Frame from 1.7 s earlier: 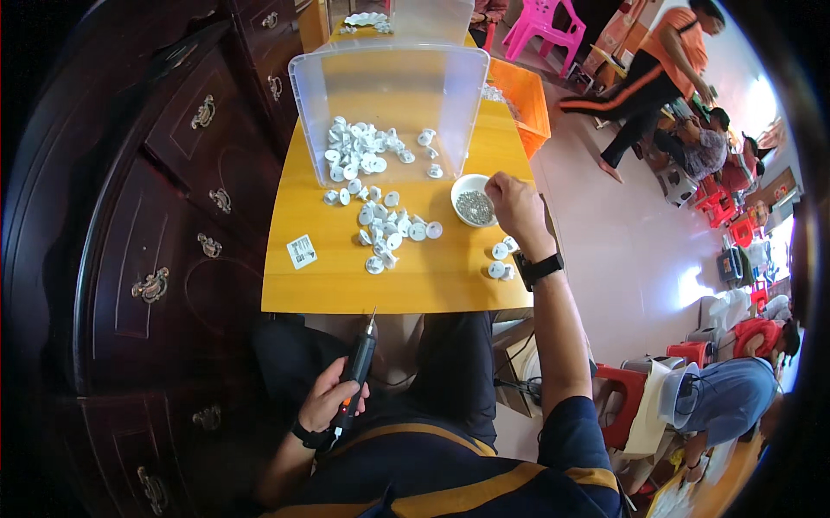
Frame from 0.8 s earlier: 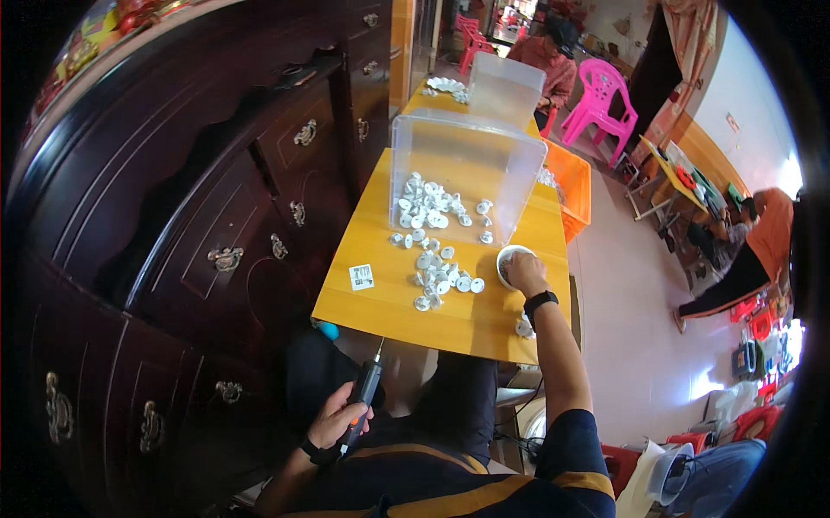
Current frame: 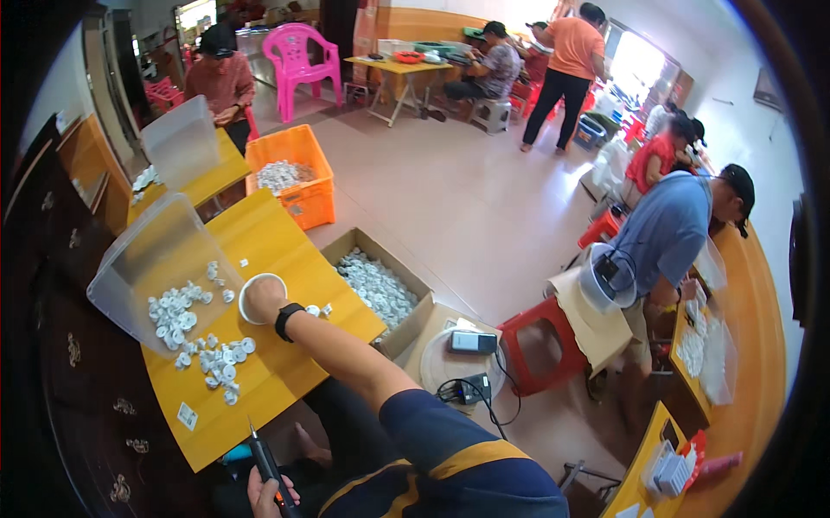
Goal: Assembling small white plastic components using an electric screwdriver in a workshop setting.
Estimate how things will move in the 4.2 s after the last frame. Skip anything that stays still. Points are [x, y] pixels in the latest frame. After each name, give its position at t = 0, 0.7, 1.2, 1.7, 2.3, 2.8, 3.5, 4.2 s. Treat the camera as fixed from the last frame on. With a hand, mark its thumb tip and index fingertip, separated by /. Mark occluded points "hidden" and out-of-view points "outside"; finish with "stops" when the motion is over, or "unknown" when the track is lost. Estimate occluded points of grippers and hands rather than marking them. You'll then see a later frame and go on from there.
dark gray electric screwdriver: [268, 471] [268, 459] [271, 476] [276, 471] [286, 462] [288, 466] [289, 469] [275, 469]
round white plastic component: [232, 390] [232, 390] [232, 390] [232, 390] [232, 390] [232, 390] [232, 390] [243, 368]
small metal screw: hidden hidden hidden hidden [266, 400] [272, 406] [272, 417] [237, 411]
left hand: [276, 481]/[277, 470] [272, 466]/[278, 461] [274, 480]/[274, 463] [286, 481]/[280, 460] [296, 471]/[291, 453] [298, 475]/[293, 456] [300, 477]/[290, 459] [283, 474]/[275, 458]
right hand: [252, 302]/[257, 301] [251, 307]/[256, 307] [247, 308]/[249, 303] [252, 299]/[254, 293] [265, 390]/[263, 385] [265, 395]/[264, 391] [264, 405]/[263, 400] [247, 382]/[240, 367]

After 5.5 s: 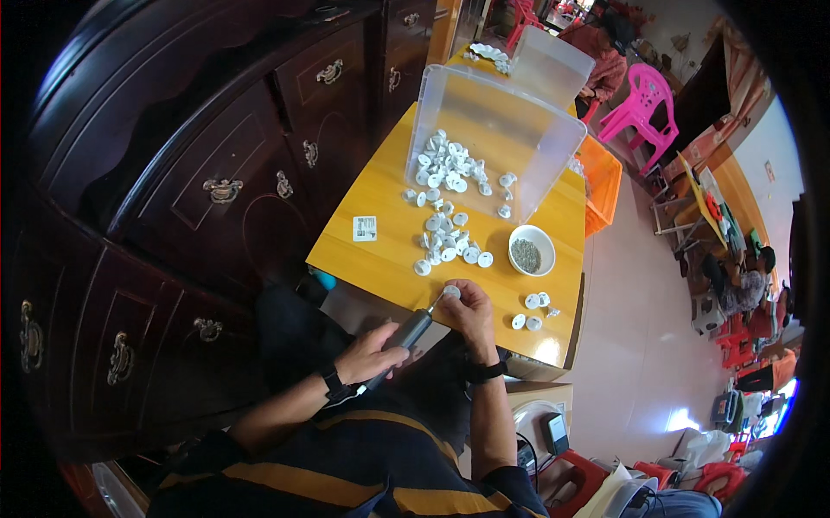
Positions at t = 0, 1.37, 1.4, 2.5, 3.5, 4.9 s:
right hand: [447, 294]/[446, 287] [443, 297]/[442, 290] [443, 297]/[443, 291] [442, 298]/[442, 293] [444, 292]/[443, 288] [478, 289]/[481, 284]

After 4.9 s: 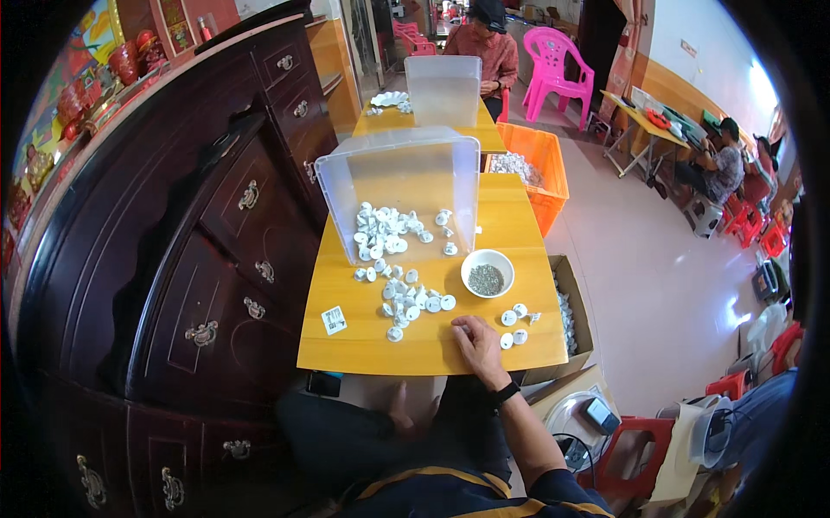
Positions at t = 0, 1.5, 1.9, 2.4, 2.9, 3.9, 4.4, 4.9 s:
dark gray electric screwdriver: hidden hidden hidden hidden hidden hidden [309, 495] [341, 461]
round white plastic component: hidden hidden hidden hidden [467, 325] [498, 318] stops
left hand: [413, 406]/[422, 406] [420, 410]/[433, 399] [406, 395]/[436, 394] [414, 404]/[431, 397] [423, 413]/[424, 395] [344, 503]/[349, 496] [317, 497]/[317, 488] [346, 472]/[343, 461]
right hand: [457, 329]/[459, 323] [461, 329]/[463, 325] [461, 329]/[462, 325] [461, 328]/[463, 324] [464, 328]/[465, 324] [566, 435]/[551, 424] unknown

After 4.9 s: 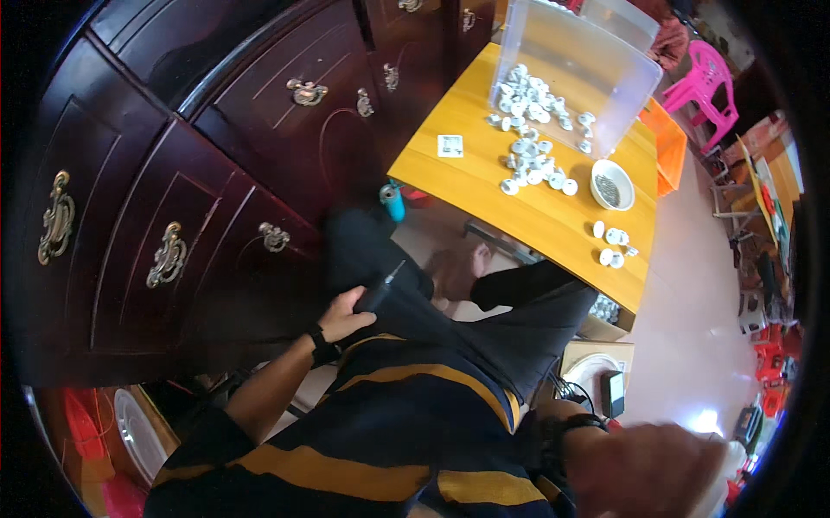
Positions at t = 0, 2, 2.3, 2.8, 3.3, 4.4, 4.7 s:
dark gray electric screwdriver: [368, 302] [368, 295] [364, 300] [363, 304] [362, 294] [446, 276] [452, 272]
left hand: [369, 316]/[370, 303] [373, 307]/[374, 302] [371, 314]/[376, 303] [370, 313]/[373, 307] [373, 304]/[374, 293] [449, 293]/[458, 260] [449, 287]/[464, 268]

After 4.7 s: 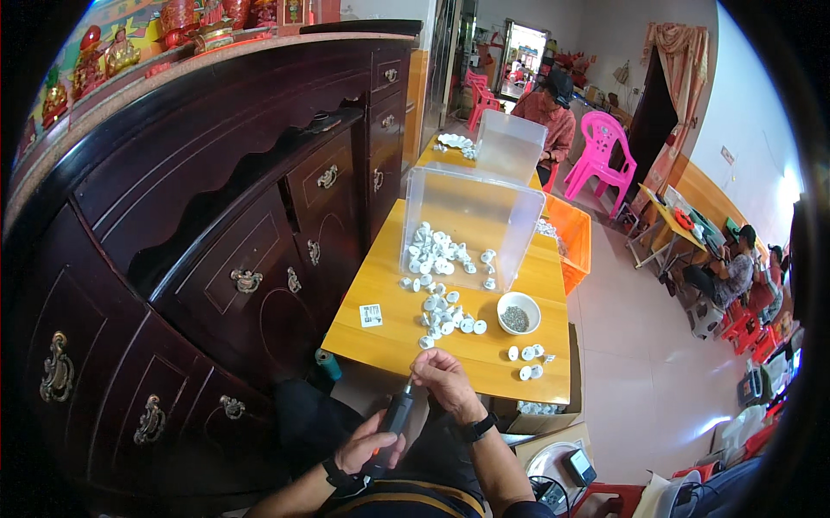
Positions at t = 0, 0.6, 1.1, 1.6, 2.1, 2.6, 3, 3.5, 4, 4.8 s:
dark gray electric screwdriver: [393, 423] [392, 428] [394, 426] [396, 431] [386, 422] [386, 420] [400, 415] [403, 411] stops
small metal screw: [412, 376] [415, 380] [415, 382] [421, 381] [408, 365] [404, 364] [419, 357] [424, 357] stops
left hand: [393, 436]/[403, 418] [397, 439]/[404, 420] [401, 442]/[402, 421] [396, 438]/[404, 428] [391, 430]/[397, 411] [389, 429]/[394, 407] [404, 419]/[404, 399] [409, 413]/[408, 394] [411, 414]/[411, 393] [410, 413]/[412, 404]
right hand: [420, 364]/[419, 361] [421, 365]/[421, 363] [422, 370]/[421, 367] [428, 370]/[426, 360] [428, 349]/[432, 337] [429, 344]/[433, 335] [433, 350]/[429, 344] [432, 352]/[428, 344] stops

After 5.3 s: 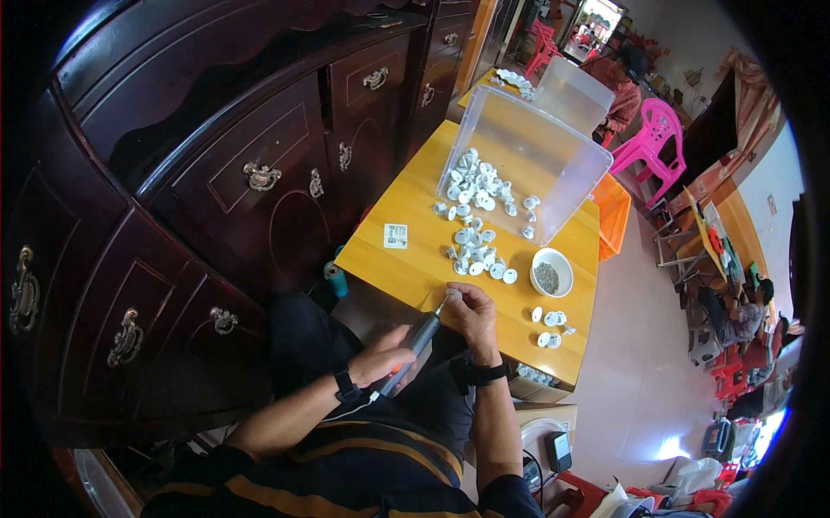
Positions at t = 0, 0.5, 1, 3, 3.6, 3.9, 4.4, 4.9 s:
dark gray electric screwdriver: [411, 350] [409, 350] [409, 349] [421, 350] [409, 362] [403, 363] [402, 369] [395, 363]
round white plastic component: [454, 297] [454, 298] [454, 297] [459, 295] [491, 298] [515, 301] [579, 306] [579, 306]
left hand: [415, 354]/[421, 339] [413, 353]/[425, 341] [413, 350]/[425, 340] [423, 350]/[434, 341] [405, 367]/[419, 349] [401, 367]/[415, 349] [404, 373]/[418, 353] [399, 367]/[411, 349]
right hand: [449, 295]/[449, 286] [449, 298]/[449, 289] [448, 298]/[448, 289] [454, 294]/[453, 287] [529, 316]/[527, 309] [542, 305]/[541, 296] outside/[696, 508] [573, 280]/[574, 273]

